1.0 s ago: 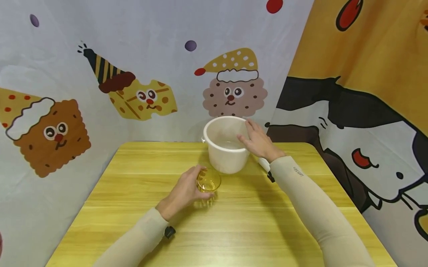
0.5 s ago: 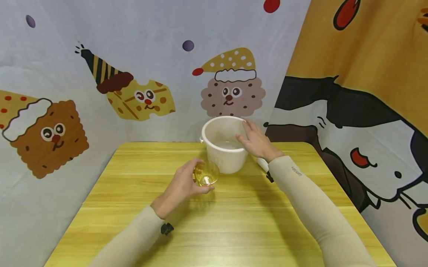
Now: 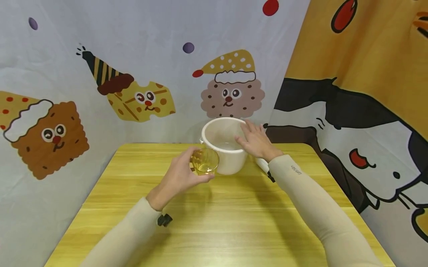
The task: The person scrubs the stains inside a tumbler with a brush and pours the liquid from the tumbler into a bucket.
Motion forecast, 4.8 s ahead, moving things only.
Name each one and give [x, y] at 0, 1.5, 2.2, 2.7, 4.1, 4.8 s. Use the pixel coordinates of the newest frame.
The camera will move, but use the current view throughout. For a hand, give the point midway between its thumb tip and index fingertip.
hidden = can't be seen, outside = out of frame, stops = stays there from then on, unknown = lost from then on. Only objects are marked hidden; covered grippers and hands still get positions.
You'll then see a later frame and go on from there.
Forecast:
yellow transparent glass tumbler: [204, 162] [201, 134] [201, 128] [205, 127] [207, 128] [209, 128]
left hand: [210, 164] [205, 135] [205, 129] [207, 127] [212, 124] [214, 123]

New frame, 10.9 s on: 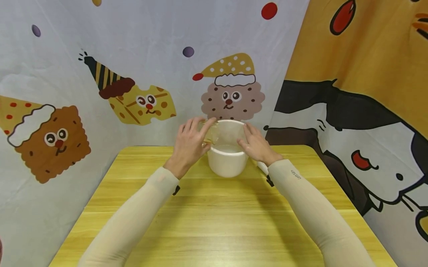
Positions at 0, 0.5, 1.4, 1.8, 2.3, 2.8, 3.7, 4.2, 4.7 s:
yellow transparent glass tumbler: [209, 133] [207, 135] [206, 141] [204, 147] [201, 152] [201, 157] [202, 168] [202, 174] [203, 179]
left hand: [215, 132] [212, 134] [209, 141] [206, 145] [204, 151] [204, 157] [204, 167] [204, 173] [205, 177]

